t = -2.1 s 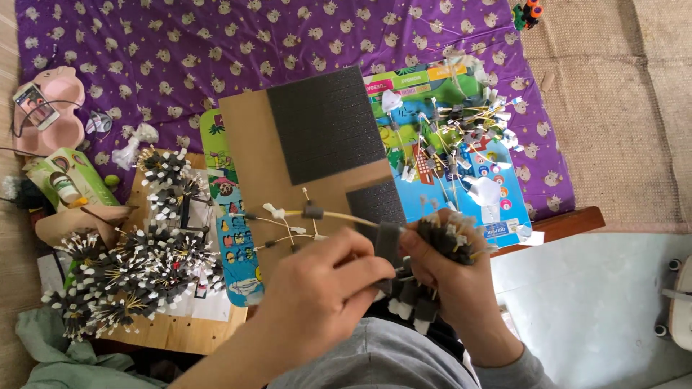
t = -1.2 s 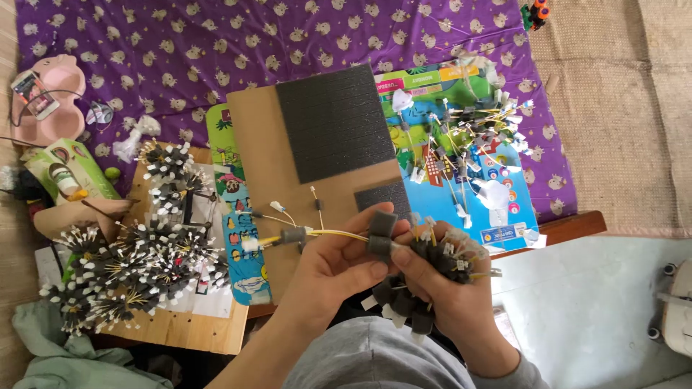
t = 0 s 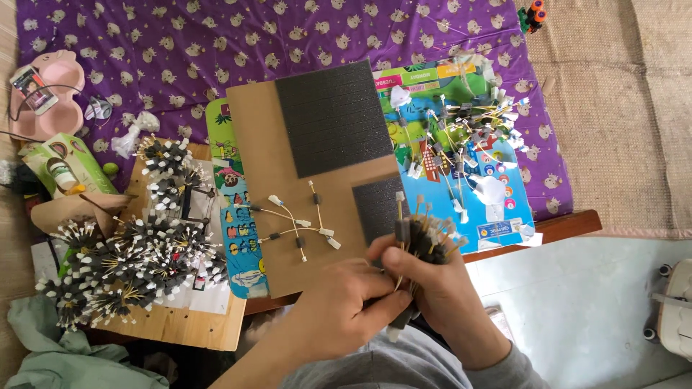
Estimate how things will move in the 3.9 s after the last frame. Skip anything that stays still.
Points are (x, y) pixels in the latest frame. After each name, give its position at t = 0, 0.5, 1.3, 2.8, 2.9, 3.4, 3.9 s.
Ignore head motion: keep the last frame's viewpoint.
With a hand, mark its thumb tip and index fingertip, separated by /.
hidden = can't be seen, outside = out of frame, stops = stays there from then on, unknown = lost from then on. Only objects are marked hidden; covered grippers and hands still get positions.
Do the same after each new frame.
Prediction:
bundle of foam-wrapped wires: (422, 265) (415, 266) (374, 253) (401, 254) (405, 253) (408, 260) (418, 266)
yellow wire with white connectors: (294, 229) (295, 229) (297, 229) (354, 233) (363, 219) (353, 195) (355, 193)
dark gray foam strip: hidden hidden hidden (372, 138) (369, 193) (367, 226) (360, 248)
left hand: (407, 295)/(385, 312) (308, 229)/(309, 225) (294, 241)/(287, 232) (384, 128)/(373, 132) (371, 171)/(365, 158) (376, 235)/(355, 217) (380, 223)/(369, 246)
right hand: (387, 255)/(379, 250) (392, 235)/(384, 229) (344, 229)/(348, 233) (387, 237)/(381, 228) (392, 234)/(389, 229) (397, 222)/(390, 214) (398, 234)/(398, 227)

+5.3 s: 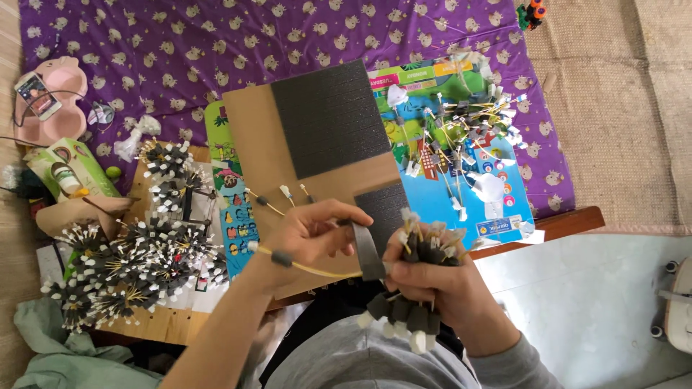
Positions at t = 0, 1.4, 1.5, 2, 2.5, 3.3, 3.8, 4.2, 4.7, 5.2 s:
bundle of foam-wrapped wires: (418, 281) (419, 265) (420, 266) (423, 271) (415, 265) (384, 257) (412, 264) (403, 255) (409, 254) (412, 262)
yellow wire with white connectors: (319, 271) (329, 199) (325, 202) (323, 239) (389, 244) hidden hidden hidden hidden hidden
yellow wire with white connectors: (292, 205) (292, 205) (292, 205) (292, 205) (292, 205) (311, 214) (364, 263) (363, 240) (374, 247) (387, 289)
dark gray foam strip: (367, 251) (376, 223) (372, 225) (373, 238) hidden hidden hidden hidden hidden hidden
dark gray foam strip: hidden hidden hidden hidden hidden hidden hidden hidden (373, 195) (357, 224)
left hand: (357, 233)/(367, 224) (371, 249)/(378, 198) (370, 247)/(379, 202) (379, 252)/(385, 220) (390, 273)/(357, 298) (318, 231)/(316, 232) (357, 240)/(366, 244) (371, 204)/(368, 210) (366, 170)/(356, 157) (369, 216)/(362, 211)
right hand: (394, 267)/(392, 259) (389, 250)/(398, 237) (387, 247)/(395, 232) (396, 228)/(390, 235) (404, 219)/(381, 211) (357, 232)/(357, 233) (393, 243)/(386, 241) (387, 231)/(383, 224) (399, 233)/(410, 250) (402, 245)/(377, 217)

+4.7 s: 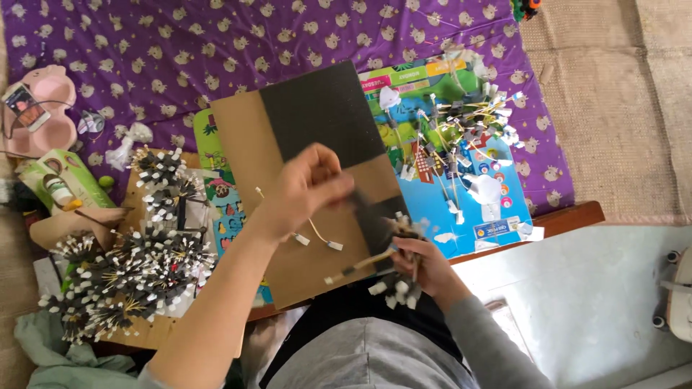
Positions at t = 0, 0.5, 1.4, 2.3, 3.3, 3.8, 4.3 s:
bundle of foam-wrapped wires: (403, 263) (404, 279) (415, 291) (415, 286) (432, 270) (426, 285) (421, 291)
yellow wire with white connectors: (365, 261) (375, 314) (344, 228) (337, 223) (350, 226) (327, 222) (312, 262)
dark gray foam strip: (362, 209) (347, 239) (364, 257) (356, 273) (384, 257) (377, 240) (367, 261)
left hand: (354, 184)/(344, 170) (359, 231)/(352, 225) (367, 256)/(354, 281) (363, 269)/(365, 257) (370, 291)/(383, 280) (363, 259)/(375, 226) (359, 282)/(362, 225)
right hand: (393, 241)/(404, 258) (392, 261)/(367, 231) (386, 259)/(393, 252) (399, 255)/(398, 245) (404, 237)/(419, 237) (394, 266)/(403, 254) (390, 256)/(389, 250)

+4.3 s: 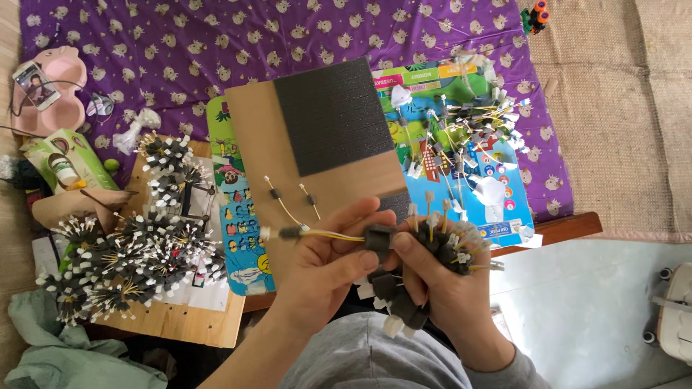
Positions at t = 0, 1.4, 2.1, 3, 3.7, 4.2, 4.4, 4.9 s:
bundle of foam-wrapped wires: (430, 270) (408, 273) (405, 263) (409, 252) (423, 261) (418, 254) (420, 252) (424, 267)
yellow wire with white connectors: (285, 210) (285, 210) (359, 252) (371, 235) (371, 262) (359, 231) (372, 228) (362, 186)
dark gray foam strip: hidden hidden hidden (388, 202) (349, 225) (329, 188) (267, 180) (367, 253)
left hand: (371, 259)/(375, 205) (363, 264)/(373, 271) (365, 252)/(362, 248) (383, 188)/(382, 194) (358, 232)/(362, 219) (344, 184)/(341, 178) (261, 141)/(270, 155) (389, 225)/(381, 237)
right hand: (402, 235)/(400, 231) (401, 251)/(396, 233) (376, 237)/(380, 250) (396, 229)/(396, 223) (406, 233)/(404, 235) (407, 217)/(401, 217) (409, 217)/(402, 214) (403, 233)/(406, 228)

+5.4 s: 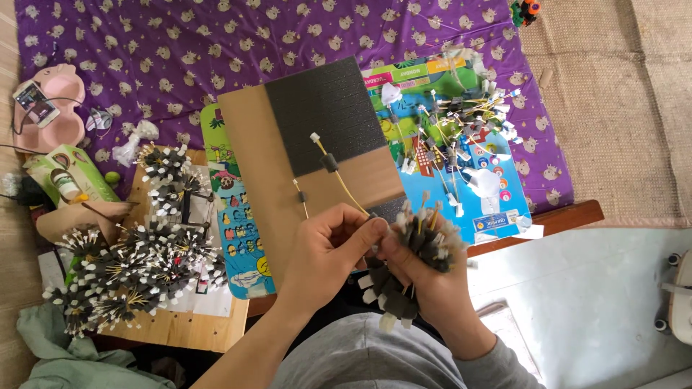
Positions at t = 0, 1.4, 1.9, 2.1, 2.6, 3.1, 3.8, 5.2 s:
bundle of foam-wrapped wires: (412, 265) (432, 258) (427, 261) (421, 260) (415, 258) (410, 256) (405, 257) (421, 257)
yellow wire with white connectors: (346, 189) hidden (332, 183) (319, 203) (302, 225) (306, 195) hidden hidden
yellow wire with white connectors: (306, 212) (306, 212) (306, 212) (306, 212) (306, 212) (306, 212) (309, 217) (383, 235)
dark gray foam strip: (370, 240) (384, 236) (378, 219) (374, 215) (365, 226) (343, 239) hidden hidden
left hand: (382, 225)/(375, 237) (380, 264)/(385, 254) (362, 227)/(367, 225) (374, 246)/(379, 193) (364, 247)/(371, 204) (355, 239)/(350, 226) (308, 227)/(314, 218) (411, 201)/(404, 199)
right hand: (386, 240)/(396, 237) (403, 227)/(415, 233) (401, 233)/(403, 222) (389, 238)/(395, 224) (389, 220)/(386, 227) (388, 216)/(374, 212) (381, 224)/(378, 221) (408, 228)/(404, 227)

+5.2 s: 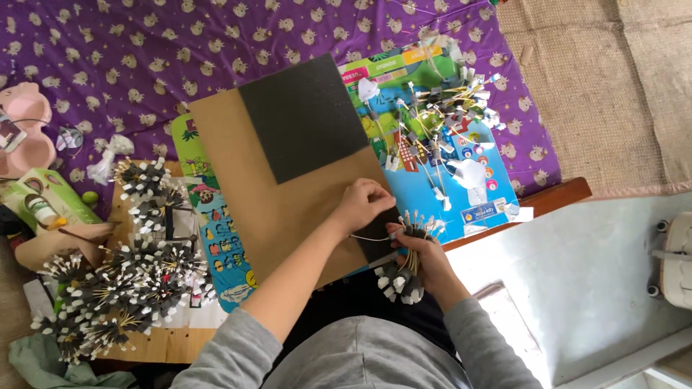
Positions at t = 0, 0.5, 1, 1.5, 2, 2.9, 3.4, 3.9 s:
bundle of foam-wrapped wires: (409, 259) (410, 257) (405, 268) (399, 281) (386, 295) (392, 291) (396, 285) (415, 280)
yellow wire with white connectors: (370, 239) (368, 243) (356, 227) (339, 204) (326, 204) (296, 271) (299, 311) (331, 203)
dark gray foam strip: hidden (292, 197) (338, 270) (335, 283) (327, 284) (330, 256) (319, 271) (358, 255)
left hand: (396, 201)/(388, 199) (289, 188)/(286, 165) (355, 248)/(340, 232) (350, 251)/(335, 254) (353, 243)/(329, 260) (313, 245)/(320, 230) (322, 288)/(319, 223) (339, 294)/(354, 288)
right hand: (393, 230)/(390, 229) (396, 232)/(394, 226) (388, 239)/(386, 227) (373, 252)/(378, 242) (356, 279)/(354, 268) (365, 271)/(365, 266) (359, 262)/(365, 256) (394, 240)/(394, 239)

